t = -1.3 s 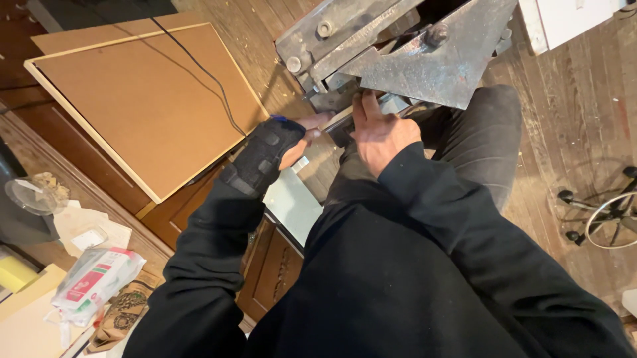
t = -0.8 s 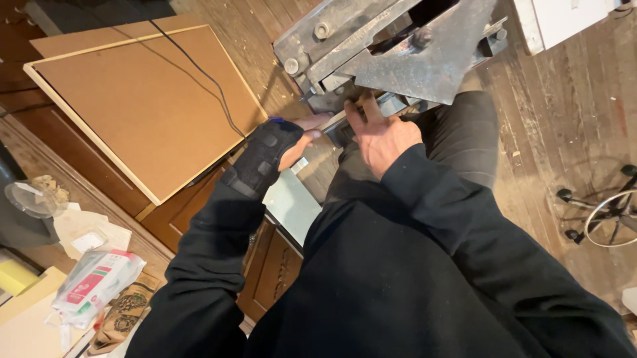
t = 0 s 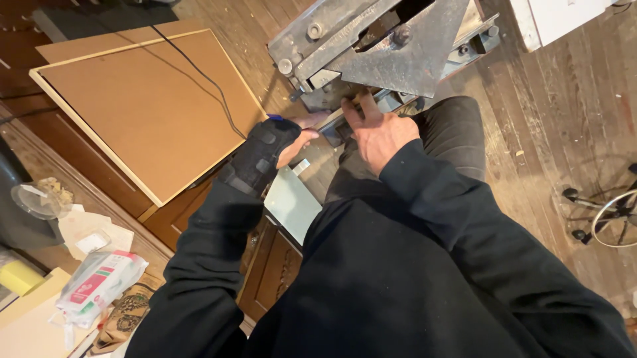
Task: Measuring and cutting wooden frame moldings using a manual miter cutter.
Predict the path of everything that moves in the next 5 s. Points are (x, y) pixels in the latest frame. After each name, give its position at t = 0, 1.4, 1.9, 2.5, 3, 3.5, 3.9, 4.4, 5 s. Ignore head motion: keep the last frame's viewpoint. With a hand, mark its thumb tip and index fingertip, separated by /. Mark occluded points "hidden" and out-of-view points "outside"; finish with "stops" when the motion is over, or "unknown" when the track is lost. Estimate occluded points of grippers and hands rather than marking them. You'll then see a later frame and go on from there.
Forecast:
short wooden molding strip: (324, 121) (326, 124) (326, 124) (315, 132) (294, 163) (307, 191) (402, 191) outside outside
small pale wood offcut: hidden hidden hidden hidden hidden hidden (477, 206) outside outside
left hand: (317, 139)/(333, 115) (321, 145)/(331, 116) (330, 127)/(332, 114) (313, 137)/(323, 112) (294, 171)/(309, 151) (304, 186)/(331, 170) (396, 201)/(405, 170) (522, 176)/(511, 155) outside
right hand: (357, 136)/(344, 103) (358, 136)/(345, 98) (357, 143)/(345, 103) (358, 142)/(346, 107) (343, 142)/(335, 131) (463, 167)/(458, 155) (468, 184)/(460, 159) outside outside

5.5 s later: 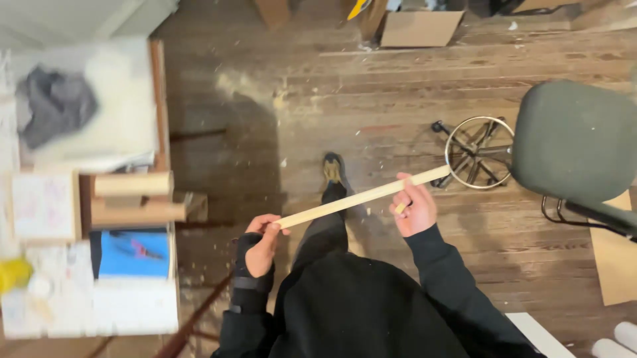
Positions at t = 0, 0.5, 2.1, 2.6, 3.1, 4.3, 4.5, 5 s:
short wooden molding strip: (363, 197) outside hidden outside outside (296, 203) (299, 251) (251, 170)
long wooden molding strip: hidden outside outside outside outside (285, 163) (307, 211) (336, 282)
small pale wood offcut: (400, 208) (519, 40) hidden hidden hidden hidden hidden hidden
left hand: (275, 224)/(277, 218) (418, 22)/(422, 4) outside outside outside (316, 194)/(313, 199) (324, 249)/(322, 249) outside
right hand: (409, 180)/(402, 175) (546, 8)/(527, 11) unknown

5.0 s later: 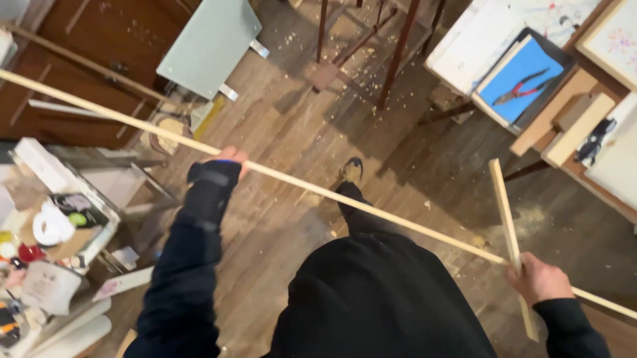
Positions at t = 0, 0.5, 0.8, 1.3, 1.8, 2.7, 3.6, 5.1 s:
short wooden molding strip: (513, 247) (432, 131) (461, 99) (533, 71) (564, 15) outside outside outside
long wooden molding strip: (333, 196) (375, 147) (407, 96) (490, 38) (526, 2) (527, 4) (520, 16) outside
left hand: (246, 166)/(246, 163) (312, 124)/(306, 127) (309, 62)/(305, 64) outside outside (424, 4)/outside (423, 18)/outside outside
right hand: (506, 272)/(519, 267) (435, 176)/(443, 166) (461, 126)/(468, 121) (529, 99)/(535, 91) (551, 44)/(568, 47) (521, 17)/(533, 24) (518, 16)/(532, 25) (518, 24)/(533, 32)

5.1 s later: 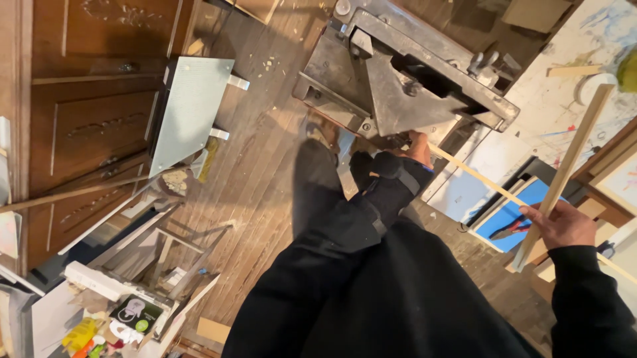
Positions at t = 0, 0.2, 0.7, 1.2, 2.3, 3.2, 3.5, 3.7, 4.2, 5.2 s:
short wooden molding strip: (559, 179) (560, 177) (561, 172) (561, 175) (563, 171) (560, 211) (532, 224) (519, 226) (569, 197) (503, 159)
long wooden molding strip: (522, 204) (525, 200) (526, 194) (527, 197) (529, 195) (511, 229) (491, 244) (477, 248) (429, 169) (445, 148)
left hand: (404, 135)/(409, 131) (403, 136)/(412, 131) (417, 142)/(415, 134) (423, 127)/(428, 134) (425, 130)/(431, 128) (364, 154)/(356, 149) (384, 208)/(388, 205) (363, 193)/(364, 190) (238, 74)/(244, 63) (245, 12)/(238, 20)
right hand: (522, 212)/(539, 215) (522, 211)/(536, 213) (523, 209)/(536, 211) (523, 208)/(537, 208) (524, 211)/(538, 212) (520, 255)/(535, 250) (507, 272)/(516, 261) (492, 270)/(504, 265) (523, 230)/(538, 227) (470, 177)/(485, 181)

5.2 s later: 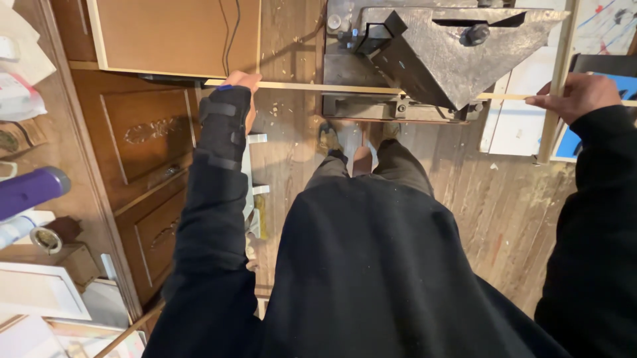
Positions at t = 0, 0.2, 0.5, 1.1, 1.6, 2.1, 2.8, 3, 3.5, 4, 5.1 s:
short wooden molding strip: (559, 70) (574, 76) (586, 110) (585, 167) (567, 178) (613, 175) (599, 125) outside (612, 134) outside (511, 158)
long wooden molding strip: (483, 95) (478, 91) (477, 87) (467, 84) stops
small pale wood offcut: hidden hidden hidden hidden hidden (553, 220) (516, 172) (523, 176) hidden hidden hidden
small brown wood offcut: hidden hidden hidden hidden hidden hidden (486, 185) (491, 184) hidden hidden (539, 122)
left hand: (256, 75)/(252, 85) (258, 67)/(248, 86) (253, 72)/(255, 70) (280, 108)/(287, 85) (487, 227)/(477, 215) (562, 232)/(547, 217) (541, 197)/(534, 191) (529, 187)/(536, 169) (494, 175)/(493, 158) (527, 189)/(544, 178) (435, 213)/(447, 209)
right hand: (534, 104)/(551, 100) (546, 96)/(561, 94) (565, 111)/(573, 109) (578, 160)/(561, 167) (523, 200)/(511, 196) (607, 193)/(575, 195) (562, 158)/(502, 144) (555, 158)/(513, 140) (592, 157)/(531, 141) (515, 136)/(523, 130) (487, 188)/(446, 176)

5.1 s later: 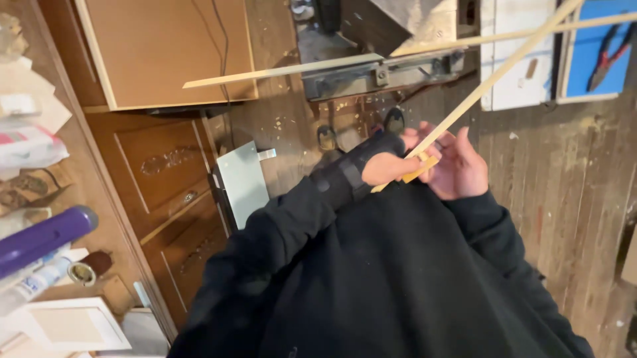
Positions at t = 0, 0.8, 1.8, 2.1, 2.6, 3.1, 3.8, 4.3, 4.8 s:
short wooden molding strip: (483, 89) (546, 64) (535, 101) (516, 116) (495, 120) (391, 149) (271, 163) (203, 65) (203, 98)
small golden molding offcut: (420, 168) (486, 139) hidden hidden (491, 133) hidden hidden hidden hidden
left hand: (421, 165)/(434, 160) (490, 130)/(485, 127) (424, 158)/(426, 150) (404, 163)/(406, 155) (288, 143)/(288, 133) (202, 134)/(200, 120) (214, 138)/(224, 119) (215, 131)/(215, 116) (199, 88)/(202, 90)
right hand: (468, 129)/(426, 127) (555, 105)/(509, 82) (468, 152)/(466, 140) (475, 135)/(458, 121) (518, 109)/(502, 115) (357, 161)/(345, 143) (267, 177)/(260, 168) (253, 128)/(258, 108) (354, 128)/(355, 120)

